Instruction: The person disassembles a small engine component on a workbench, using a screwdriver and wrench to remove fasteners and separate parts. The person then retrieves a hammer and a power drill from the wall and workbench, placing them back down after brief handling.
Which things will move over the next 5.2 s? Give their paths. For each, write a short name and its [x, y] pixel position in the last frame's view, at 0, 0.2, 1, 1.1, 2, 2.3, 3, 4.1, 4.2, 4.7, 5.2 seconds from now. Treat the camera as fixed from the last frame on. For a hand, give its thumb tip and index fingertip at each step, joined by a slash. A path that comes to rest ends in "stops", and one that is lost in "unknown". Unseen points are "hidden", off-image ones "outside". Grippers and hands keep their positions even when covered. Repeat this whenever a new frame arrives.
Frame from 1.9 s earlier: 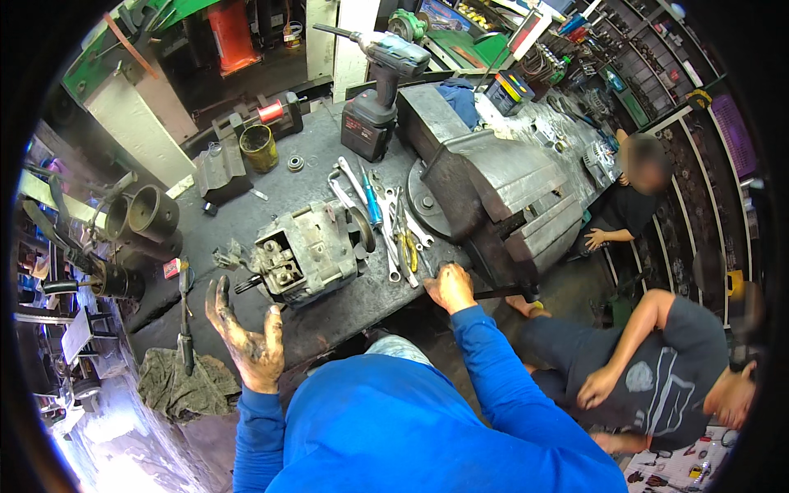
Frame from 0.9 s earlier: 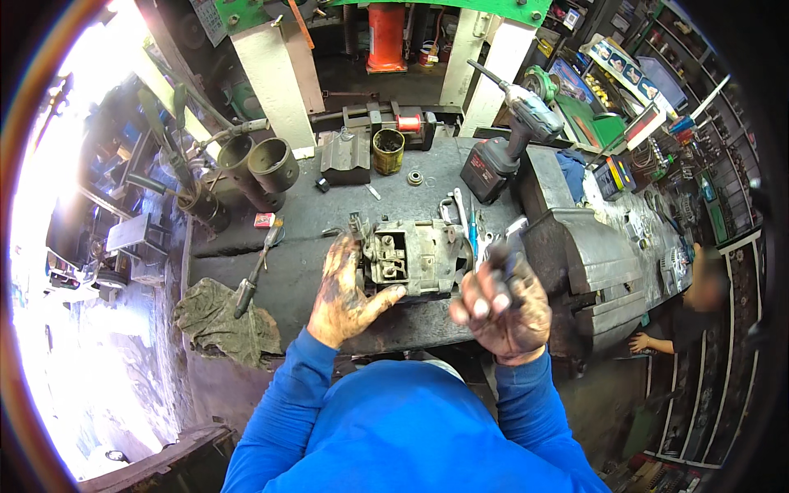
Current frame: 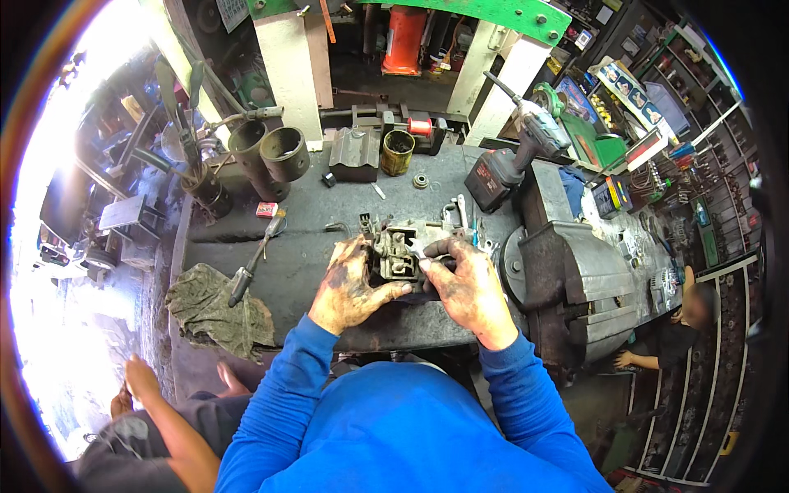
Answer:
grey metal engine housing: [414, 255] [413, 254] [422, 255] [421, 255] [421, 260] [418, 257] [433, 272] stops
silver combination wrench: [425, 256] [419, 254] [422, 264] [422, 266] [433, 197] [410, 152] [504, 269] [494, 230] [496, 229] [499, 225] [453, 180]
left hand: [405, 290]/[391, 246] [408, 291]/[393, 249] [411, 295]/[387, 242] [409, 292]/[387, 242] [409, 296]/[380, 245] [404, 289]/[365, 234] [403, 250]/[392, 235] [414, 246]/[401, 233] [414, 247]/[401, 235] [419, 246]/[404, 235] [423, 236]/[412, 217]
right hand: [428, 264]/[428, 261] [421, 254]/[423, 254] [427, 282]/[432, 245] [434, 293]/[444, 236] [455, 192]/[457, 185] [436, 158]/[442, 154] [522, 282]/[517, 281] [514, 242]/[507, 243] [515, 241]/[508, 243] [519, 239]/[511, 240] [472, 193]/[468, 193]

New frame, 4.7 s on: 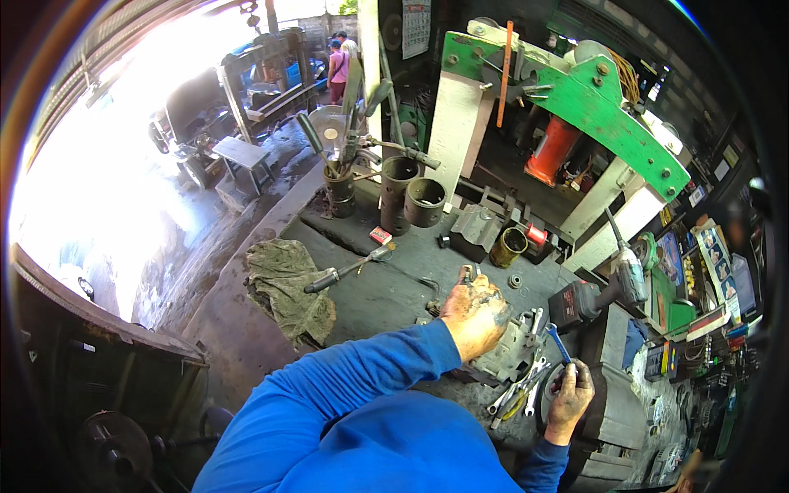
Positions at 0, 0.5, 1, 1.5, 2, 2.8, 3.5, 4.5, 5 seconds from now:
silver combination wrench: [561, 346] [543, 292] [537, 294] [536, 294] stops
left hand: [493, 333]/[486, 318] [499, 326]/[498, 307] [501, 326]/[497, 314] [502, 326]/[497, 316] [503, 327]/[500, 312] [499, 332]/[496, 315] [501, 331]/[495, 322] stops
right hand: [571, 363]/[564, 362] [554, 310]/[551, 308] [549, 308]/[543, 306] [549, 309]/[541, 309] stops

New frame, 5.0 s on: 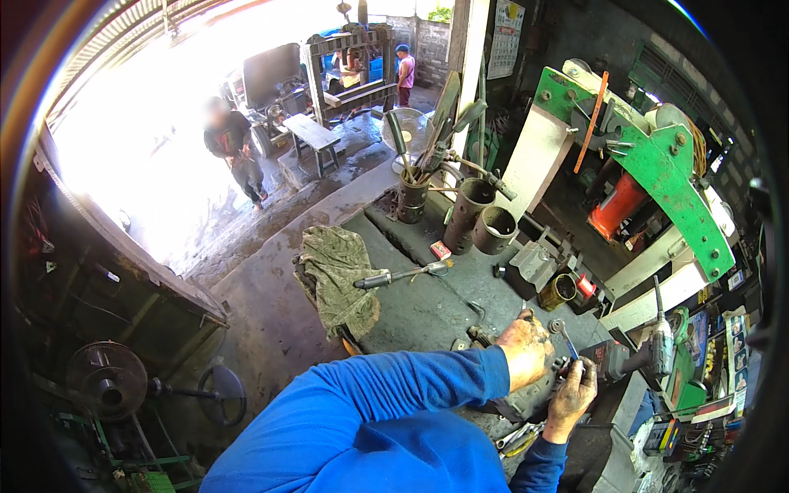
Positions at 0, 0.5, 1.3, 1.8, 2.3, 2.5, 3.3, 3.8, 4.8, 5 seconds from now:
grey metal engine housing: [530, 398] [530, 398] [530, 398] [530, 398] [530, 398] [530, 398] [530, 398] [521, 378] [538, 377] [523, 377]
silver combination wrench: [570, 344] [569, 344] [570, 343] [569, 343] [570, 344] [569, 343] [543, 391] [539, 387] [520, 379] [516, 377]
left hand: [527, 372]/[526, 360] [530, 370]/[529, 358] [528, 370]/[529, 361] [532, 362]/[533, 348] [528, 366]/[531, 351] [526, 368]/[530, 350] [500, 361]/[525, 316] [485, 392]/[510, 338] [501, 323]/[508, 317] [497, 328]/[506, 332]
right hand: [578, 362]/[572, 361] [579, 361]/[572, 361] [579, 361]/[572, 362] [579, 361]/[572, 361] [579, 361]/[572, 362] [579, 361]/[572, 361] [555, 409]/[547, 409] [550, 400]/[536, 407] [490, 319]/[498, 319] [477, 400]/[488, 394]

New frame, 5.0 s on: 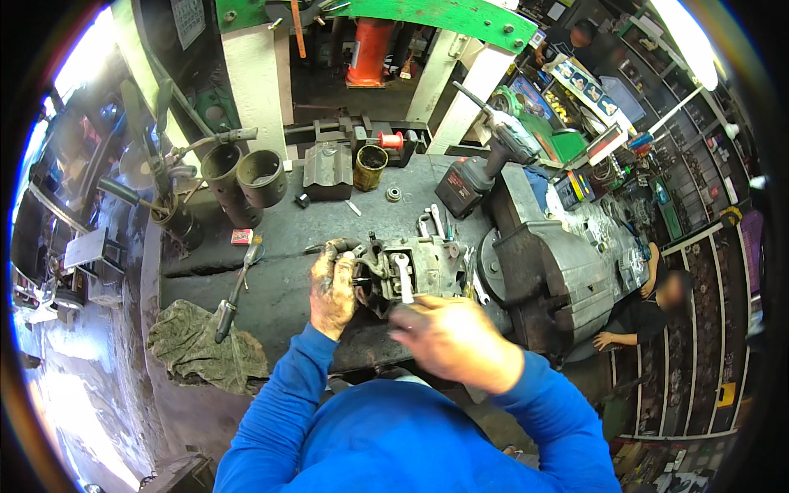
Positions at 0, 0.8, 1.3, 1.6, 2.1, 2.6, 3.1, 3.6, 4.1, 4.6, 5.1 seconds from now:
grey metal engine housing: [412, 272] [411, 276] [412, 275] [411, 276] [411, 279] [411, 276] [411, 276] [412, 273] [409, 265] [404, 259] [400, 261]
silver combination wrench: [406, 283] [462, 264] [429, 275] [386, 228] [412, 236] [458, 247] [465, 264] [435, 280] [400, 279] [393, 268] [391, 273]
right hand: [397, 335]/[400, 320] [463, 275]/[467, 279] [443, 308]/[443, 293] [358, 199]/[388, 196] [424, 203]/[445, 217] [447, 219]/[455, 233] [458, 268]/[460, 271] [440, 312]/[443, 299] [394, 329]/[400, 318] [378, 323]/[383, 314] [384, 326]/[390, 317]

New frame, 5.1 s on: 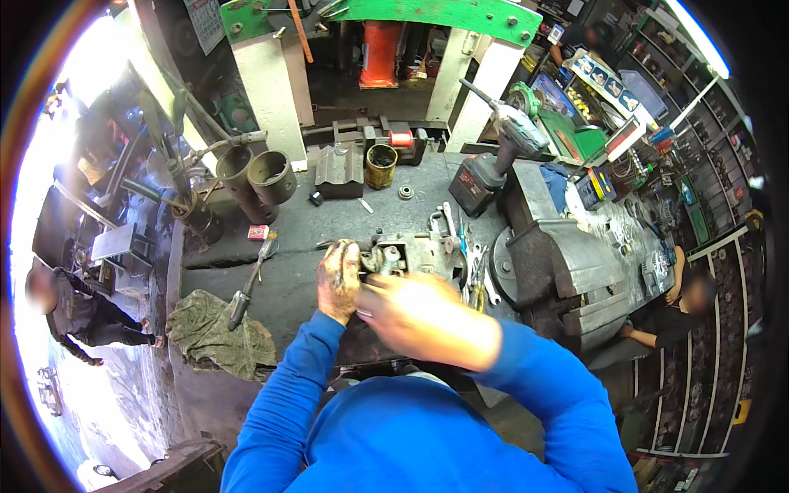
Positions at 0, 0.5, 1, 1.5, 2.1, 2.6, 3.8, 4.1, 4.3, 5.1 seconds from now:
silver combination wrench: [386, 267] [387, 255] [469, 202] [486, 285] hidden hidden hidden hidden hidden hidden
left hand: [356, 257]/[356, 249] [358, 257]/[356, 242] [389, 265]/[389, 240] [397, 260]/[389, 243] [400, 250]/[381, 243] [401, 246]/[388, 237] [329, 280]/[320, 259] [376, 284]/[379, 256] [370, 286]/[372, 258] [369, 279]/[373, 258]
right hand: [376, 319]/[383, 310] [352, 299]/[356, 282] [502, 207]/[494, 200] [484, 297]/[487, 288] [462, 299]/[465, 282] [403, 292]/[404, 272] [404, 286]/[404, 261] [400, 286]/[397, 264] [402, 295]/[407, 270] [399, 280]/[403, 262]

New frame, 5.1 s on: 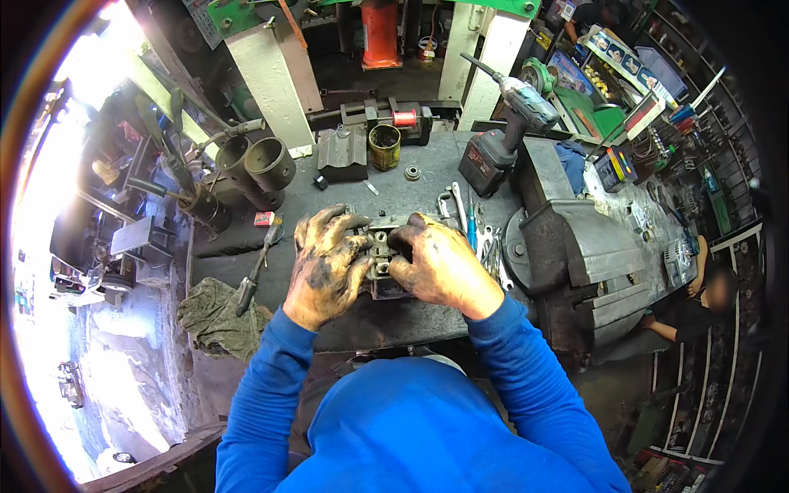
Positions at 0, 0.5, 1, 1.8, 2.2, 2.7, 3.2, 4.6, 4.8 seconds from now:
grey metal engine housing: [394, 253] [401, 252] [406, 250] [420, 280] stops
blue-handled screwdriver: [472, 226] [472, 226] [472, 226] [472, 226] [472, 226] [472, 226] [472, 226] [553, 279] [562, 269]
left hand: [364, 263]/[368, 242] [347, 273]/[321, 230] [348, 265]/[355, 240] [423, 295]/[407, 245] [406, 255]/[406, 245] [420, 286]/[411, 255] [395, 265]/[395, 254] [423, 294]/[415, 252] [419, 292]/[416, 248]
right hand: [395, 264]/[400, 245] [456, 236]/[455, 220] [465, 256]/[458, 242] [466, 333]/[463, 313] [482, 325]/[482, 308] [490, 313]/[495, 306] [476, 272]/[482, 260] [567, 278]/[576, 274] [540, 284]/[556, 273]

